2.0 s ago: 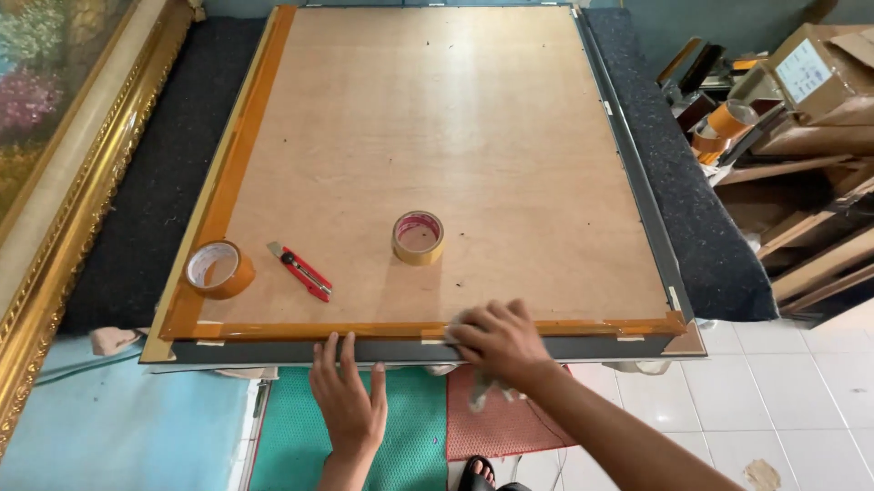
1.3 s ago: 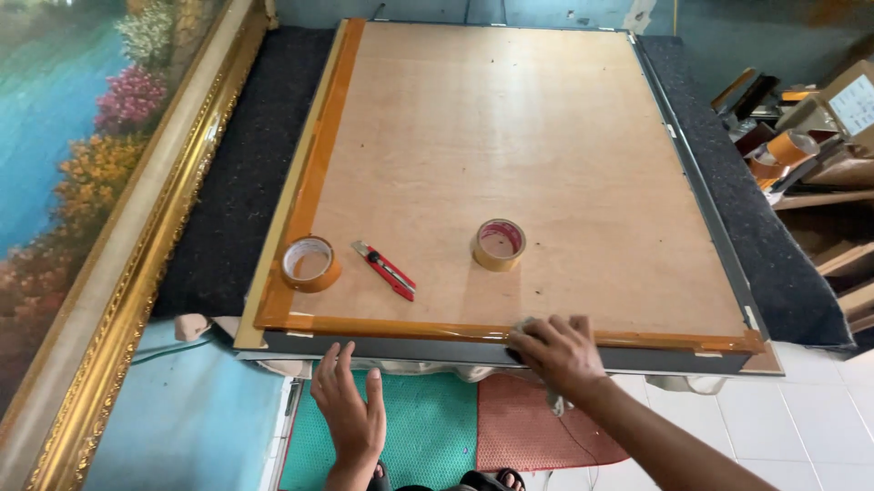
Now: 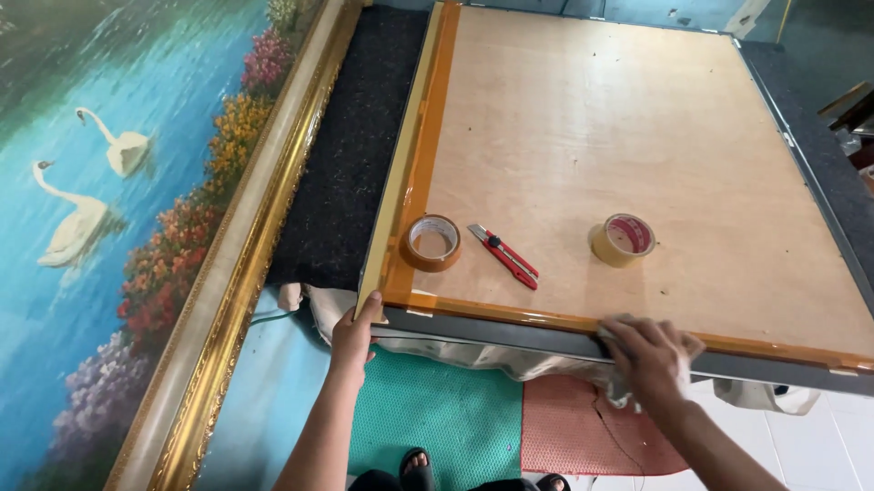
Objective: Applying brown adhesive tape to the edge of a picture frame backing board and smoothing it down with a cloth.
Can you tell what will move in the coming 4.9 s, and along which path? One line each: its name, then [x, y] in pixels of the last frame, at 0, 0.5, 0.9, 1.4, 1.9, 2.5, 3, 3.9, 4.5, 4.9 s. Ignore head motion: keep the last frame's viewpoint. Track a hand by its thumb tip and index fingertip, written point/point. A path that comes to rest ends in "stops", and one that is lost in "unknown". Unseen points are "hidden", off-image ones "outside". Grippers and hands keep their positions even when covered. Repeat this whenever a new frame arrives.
grey cloth: [628, 363] [422, 335] [555, 351] [425, 328] [611, 355] [430, 332] [767, 381] outside [803, 389] [806, 388]
left hand: [379, 293]/[366, 309] [366, 283]/[370, 302] [385, 286]/[366, 306] [356, 263]/[371, 296] [383, 282]/[367, 302] [361, 309]/[361, 307] [535, 301]/[527, 290] [724, 372]/[718, 330] [706, 376]/[712, 328] [710, 380]/[713, 330]
right hand: [608, 342]/[602, 322] [379, 298]/[384, 296] [533, 336]/[532, 313] [382, 302]/[382, 291] [590, 334]/[586, 318] [394, 302]/[391, 284] [760, 355]/[757, 340] outside/[871, 345] [802, 360]/[804, 337] [804, 360]/[801, 337]

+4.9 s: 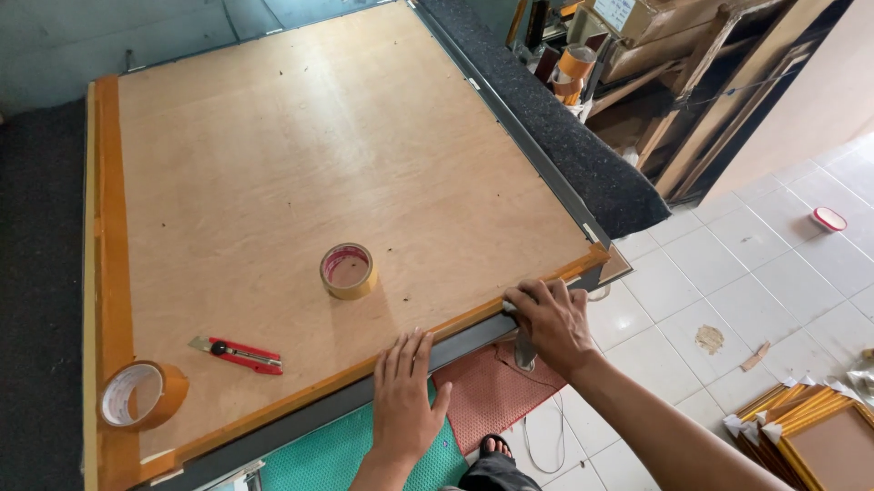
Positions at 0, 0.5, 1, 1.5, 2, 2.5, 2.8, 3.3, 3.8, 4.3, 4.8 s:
grey cloth: [524, 338] [560, 321] [584, 307] [474, 353] [383, 403] [370, 413] [303, 444] outside [275, 439] [324, 436] [601, 293]
left hand: [450, 380]/[430, 335] [450, 382]/[431, 335] [450, 380]/[430, 334] [373, 400]/[354, 369] [299, 450]/[263, 420] [294, 451]/[256, 421] [208, 483]/[144, 477] outside outside [221, 489]/[215, 451] [430, 379]/[421, 346]
right hand: [516, 312]/[505, 294] [567, 295]/[561, 270] [590, 273]/[587, 254] [434, 355]/[422, 338] [328, 403]/[306, 394] [315, 409]/[294, 397] [235, 441]/[214, 431] outside [197, 471]/[175, 462] [271, 430]/[248, 417] [591, 268]/[585, 254]

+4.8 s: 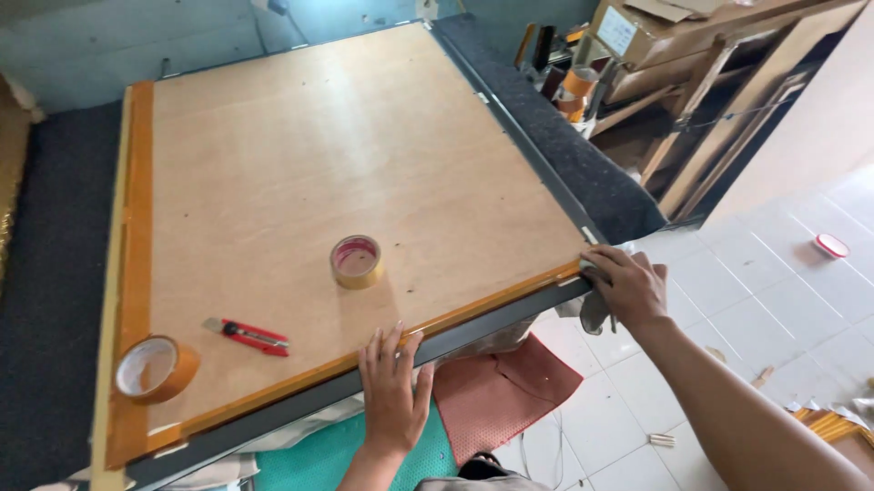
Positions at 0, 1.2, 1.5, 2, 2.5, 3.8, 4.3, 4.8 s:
grey cloth: [598, 297] [403, 217] stops
orange-brown tape roll: [156, 370] [156, 370] [156, 370] [193, 436] [235, 418] [332, 365] [375, 345] [455, 295]
red utility knife: [251, 337] [251, 337] [251, 337] [251, 337] [262, 324] [271, 327] stops
left hand: [428, 366]/[421, 335] [260, 418]/[257, 392] [170, 475]/[174, 446] [168, 463]/[105, 440] [208, 445]/[180, 456] [337, 389]/[304, 382] [378, 364]/[359, 338] [485, 299]/[459, 272]
right hand: [588, 270]/[583, 257] [423, 200]/[444, 220] [181, 378]/[148, 361] [142, 467]/[140, 458] [270, 327]/[279, 316] [329, 352]/[333, 360] [565, 239]/[570, 249] [626, 224]/[631, 228]

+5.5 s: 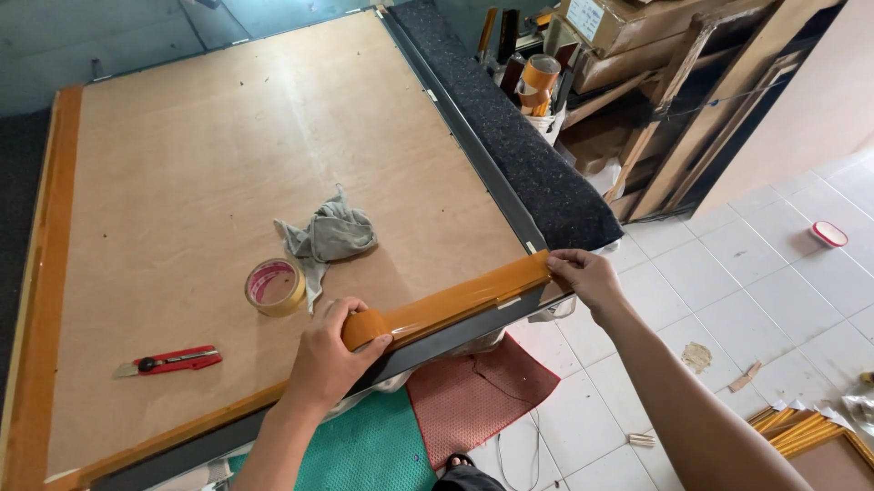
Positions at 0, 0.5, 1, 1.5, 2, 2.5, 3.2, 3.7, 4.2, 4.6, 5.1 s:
orange-brown tape roll: [365, 329] [368, 328] [367, 328] [366, 328] [370, 327] [382, 317] [374, 313] [365, 317] [384, 323] hidden hidden
left hand: [388, 338]/[365, 314] [390, 337]/[369, 313] [389, 336]/[369, 313] [390, 336]/[368, 315] [391, 334]/[371, 313] [397, 324]/[379, 309] [396, 323]/[373, 300] [381, 328]/[366, 306] [395, 328]/[383, 307] stops
right hand: [549, 259]/[548, 256] [550, 263]/[550, 258] [551, 265]/[566, 251] [572, 263]/[546, 267] [545, 277]/[551, 250] [430, 343]/[451, 294] [497, 299]/[517, 266] [499, 319]/[507, 271] [440, 360]/[432, 304] [439, 348]/[434, 303] [400, 356]/[412, 310]

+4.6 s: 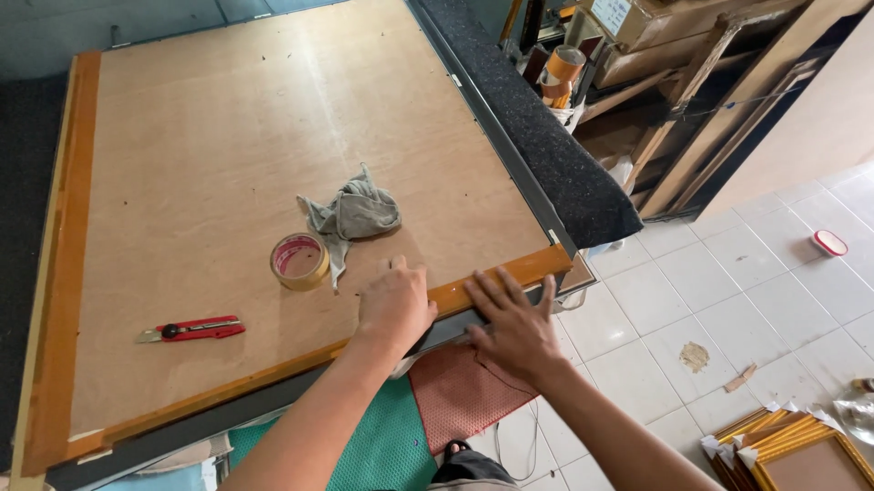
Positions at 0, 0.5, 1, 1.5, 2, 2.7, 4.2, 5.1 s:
orange-brown tape roll: hidden hidden hidden [381, 314] [101, 407] outside outside outside
red utility knife: [197, 330] [197, 330] [197, 330] [197, 330] [197, 330] [197, 330] [197, 330] outside
left hand: [432, 306]/[415, 285] [431, 303]/[414, 285] [429, 305]/[412, 289] [364, 333]/[369, 281] [48, 449]/[83, 374] outside outside outside
right hand: [468, 326]/[463, 283] [430, 332]/[442, 289] [441, 324]/[442, 295] [439, 338]/[435, 282] [367, 361]/[354, 299] [88, 469]/[36, 420] [22, 461]/[18, 408] outside

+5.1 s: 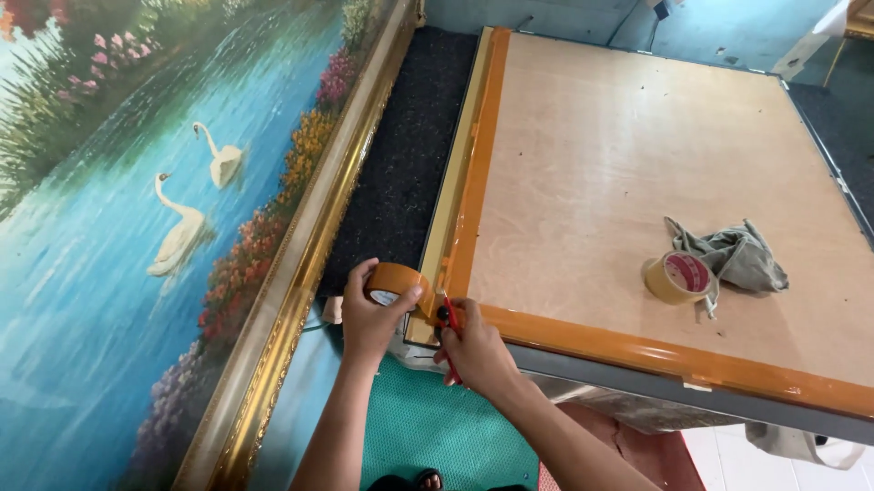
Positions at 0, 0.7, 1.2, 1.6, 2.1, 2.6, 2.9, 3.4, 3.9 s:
grey cloth: [737, 258] [737, 258] [737, 258] [737, 258] [730, 253] [786, 293] [807, 337] [824, 397] [710, 378]
orange-brown tape roll: [395, 285] [391, 285] [398, 284] [519, 295] [625, 273] stops
red utility knife: [449, 331] [447, 362] [525, 270] [546, 272] stops
left hand: [427, 291]/[381, 261] [414, 287]/[374, 261] [407, 280]/[377, 277] [552, 318]/[499, 277] [662, 303]/[638, 277] [835, 300]/[785, 270] outside/[812, 279] [798, 344]/[769, 337] [649, 383]/[641, 369]
right hand: [445, 334]/[448, 311] [440, 358]/[438, 334] [539, 273]/[537, 271] [588, 285]/[551, 270] [761, 282]/[781, 241] [841, 273]/[802, 289] outside/[835, 331] [861, 391]/[859, 374] [707, 401]/[718, 357]

